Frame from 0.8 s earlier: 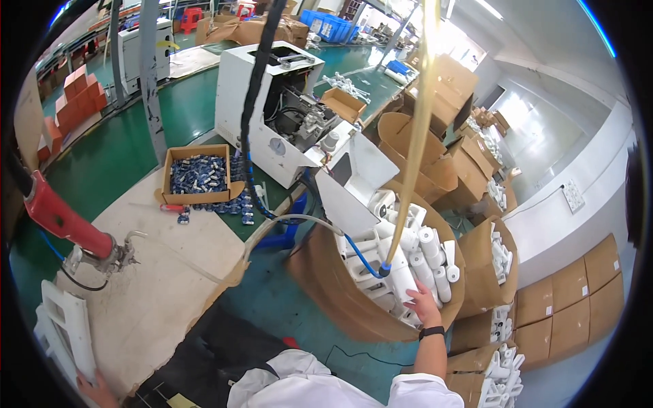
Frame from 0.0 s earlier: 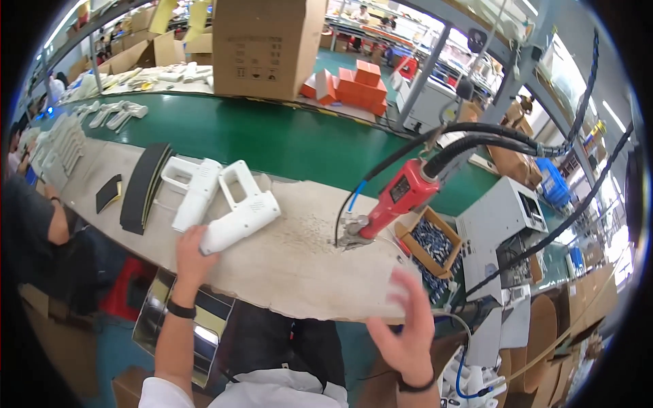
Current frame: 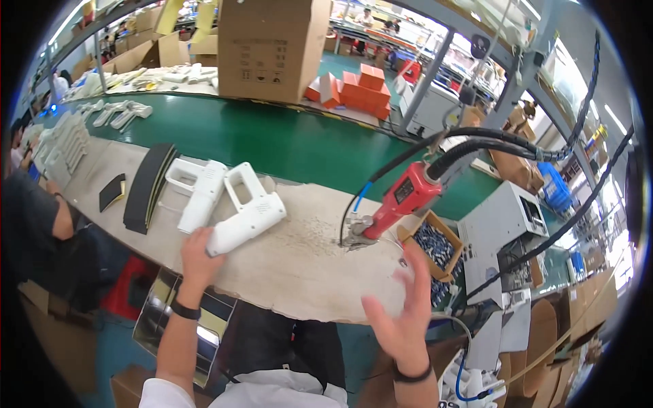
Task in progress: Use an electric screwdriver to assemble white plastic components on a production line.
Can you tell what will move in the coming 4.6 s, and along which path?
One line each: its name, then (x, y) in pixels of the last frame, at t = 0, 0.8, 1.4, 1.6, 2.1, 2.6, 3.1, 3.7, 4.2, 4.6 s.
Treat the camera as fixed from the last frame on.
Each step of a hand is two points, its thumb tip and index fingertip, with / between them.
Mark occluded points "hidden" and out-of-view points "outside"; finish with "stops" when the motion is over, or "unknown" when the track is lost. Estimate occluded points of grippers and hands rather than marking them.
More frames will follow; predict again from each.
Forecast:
red electric screwdriver: (401, 201) (442, 229) (459, 242) (477, 249) (447, 214) (410, 212) (440, 220) (453, 215) (395, 184) (421, 191)
white plastic housing with handle: (248, 218) (251, 218) (284, 225) (301, 241) (297, 259) (296, 259) (299, 255) (304, 263) (327, 270) (335, 264)
white plastic housing with handle: (202, 194) (189, 189) stops
left hand: (220, 257)/(208, 229) (176, 216)/(164, 200) (284, 281)/(264, 242) (298, 310)/(328, 261) (343, 288)/(334, 261) (347, 285)/(335, 270) (347, 275)/(338, 252) (301, 280)/(299, 243) (327, 287)/(318, 250) (336, 280)/(320, 246)
right hand: (370, 304)/(405, 263) (413, 233)/(425, 213) (428, 234)/(440, 223) (442, 236)/(451, 228) (417, 201)/(418, 203) (384, 206)/(384, 207) (410, 208)/(412, 207) (413, 199)/(416, 196) (361, 178)/(363, 183) (385, 181)/(384, 184)

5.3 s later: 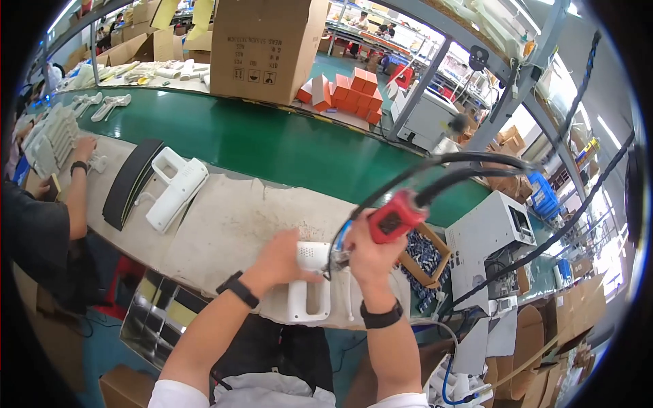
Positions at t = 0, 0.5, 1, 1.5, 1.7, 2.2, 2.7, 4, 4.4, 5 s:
red electric screwdriver: (390, 221) (375, 181) (347, 188) (382, 199) (350, 208) (405, 205) (430, 216) (393, 227) (387, 220) (373, 188)
white plastic housing with handle: (316, 267) (321, 272) (315, 274) (323, 270) (316, 274) (323, 262) (326, 248) (319, 236) (309, 235) (278, 330)
left hand: (315, 279)/(303, 241) (308, 288)/(294, 251) (308, 288)/(294, 253) (316, 288)/(290, 239) (318, 288)/(290, 240) (316, 286)/(290, 238) (315, 274)/(289, 233) (312, 260)/(288, 224) (302, 257)/(282, 221) (224, 331)/(208, 276)
right hand: (360, 211)/(362, 213) (333, 170)/(337, 174) (315, 182)/(317, 185) (333, 194)/(332, 194) (313, 203)/(312, 207) (359, 197)/(358, 198) (383, 209)/(388, 205) (336, 224)/(339, 224) (341, 221)/(350, 213) (319, 362)/(333, 331)

